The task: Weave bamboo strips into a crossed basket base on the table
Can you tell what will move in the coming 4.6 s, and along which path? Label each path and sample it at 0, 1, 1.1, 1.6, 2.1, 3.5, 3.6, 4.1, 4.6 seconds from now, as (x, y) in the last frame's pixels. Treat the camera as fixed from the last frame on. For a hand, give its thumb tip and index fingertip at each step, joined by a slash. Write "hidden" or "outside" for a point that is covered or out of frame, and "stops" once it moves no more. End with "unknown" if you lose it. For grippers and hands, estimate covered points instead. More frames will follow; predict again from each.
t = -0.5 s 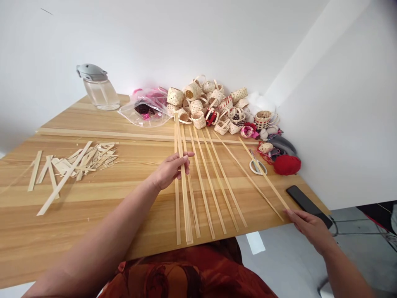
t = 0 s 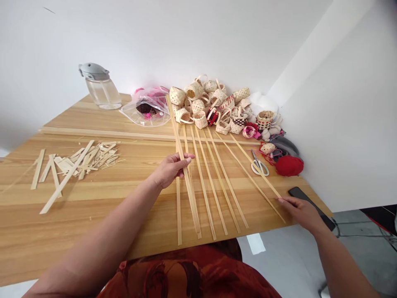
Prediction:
bunch of bamboo strips: (184, 166) (183, 168) (184, 170) (183, 161) (183, 160) (184, 156) stops
thin bamboo strip: (256, 167) (265, 180) stops
thin bamboo strip: hidden hidden hidden hidden hidden (184, 153) (187, 155) (267, 164) (272, 173)
left hand: (193, 160)/(194, 158) (186, 156)/(188, 154) (185, 154)/(188, 153) (188, 157)/(191, 152) (194, 163)/(193, 156) (199, 169)/(198, 160) (201, 172)/(200, 163) (200, 167)/(195, 164) (199, 167)/(196, 163)
right hand: (279, 199)/(279, 200) (211, 224)/(207, 206) (211, 224)/(207, 205) (226, 202)/(223, 198) (235, 198)/(236, 201) (234, 199)/(232, 203) (233, 199)/(232, 206) (294, 199)/(292, 201) (299, 206)/(298, 212)

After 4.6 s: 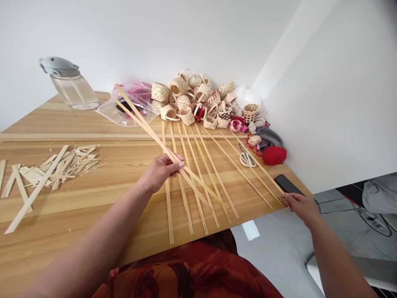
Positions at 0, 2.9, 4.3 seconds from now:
thin bamboo strip: (259, 164) (266, 175) (266, 175)

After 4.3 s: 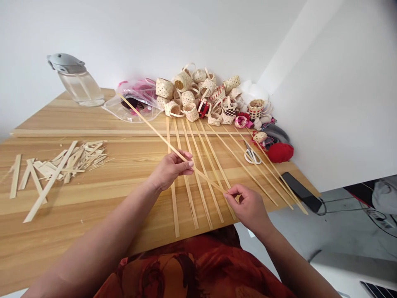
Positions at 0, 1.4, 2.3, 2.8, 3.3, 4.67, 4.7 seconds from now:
bunch of bamboo strips: (177, 153) (179, 151) (181, 157) (176, 174) (177, 173) (164, 155) (165, 155)
left hand: (195, 164)/(190, 158) (196, 165)/(194, 154) (196, 164)/(191, 160) (194, 184)/(189, 180) (192, 183)/(187, 177) (190, 181)/(190, 178) (190, 181)/(191, 178)
right hand: (226, 193)/(229, 198) (223, 192)/(225, 199) (226, 195)/(221, 197) (224, 213)/(218, 214) (220, 211)/(215, 216) (222, 214)/(210, 213) (220, 216)/(210, 216)

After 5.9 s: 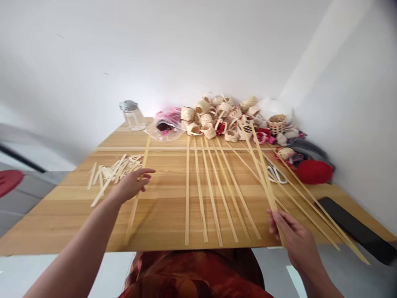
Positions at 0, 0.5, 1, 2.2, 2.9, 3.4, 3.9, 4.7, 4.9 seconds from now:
bunch of bamboo strips: (262, 174) (254, 174) (251, 167) (249, 171) (285, 176) (298, 173) (290, 169) (284, 171) (284, 171)
wide yellowish bamboo strip: (138, 189) (133, 177) (126, 177) stops
left hand: (150, 181)/(152, 172) (138, 175)/(144, 166) (132, 176)/(131, 168) (152, 181)/(148, 174) (167, 185)/(165, 178) (170, 190)/(169, 183) (178, 187)/(179, 187) (207, 202)/(207, 178) (206, 204)/(206, 180)
right hand: (271, 211)/(266, 210) (266, 213)/(262, 211) (264, 212)/(261, 210) (260, 209)/(257, 214) (282, 205)/(277, 206) (286, 183)/(283, 186) (272, 194)/(279, 187) (224, 199)/(221, 180) (213, 201)/(208, 180)

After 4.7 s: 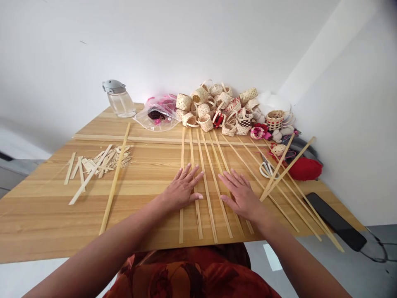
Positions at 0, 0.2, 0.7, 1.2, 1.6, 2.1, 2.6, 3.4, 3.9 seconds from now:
flat bamboo strip: (195, 182) (194, 182) (187, 184) (185, 180) stops
flat bamboo strip: (206, 184) (205, 184) (196, 186) (193, 181) (191, 179) (192, 180) (191, 180) stops
flat bamboo strip: (216, 181) (216, 182) (206, 184) (203, 179) stops
left hand: (204, 198)/(204, 173) (202, 200)/(203, 176) (195, 201)/(194, 177) (190, 191)/(191, 175) (187, 189)/(190, 175) (188, 191)/(191, 175) (188, 192)/(190, 176) (185, 190)/(190, 176) (185, 190)/(190, 175)
right hand: (222, 195)/(219, 176) (210, 197)/(206, 176) (194, 202)/(193, 181) (189, 198)/(191, 179) (183, 196)/(189, 176) (192, 203)/(193, 178) (186, 203)/(190, 178) stops

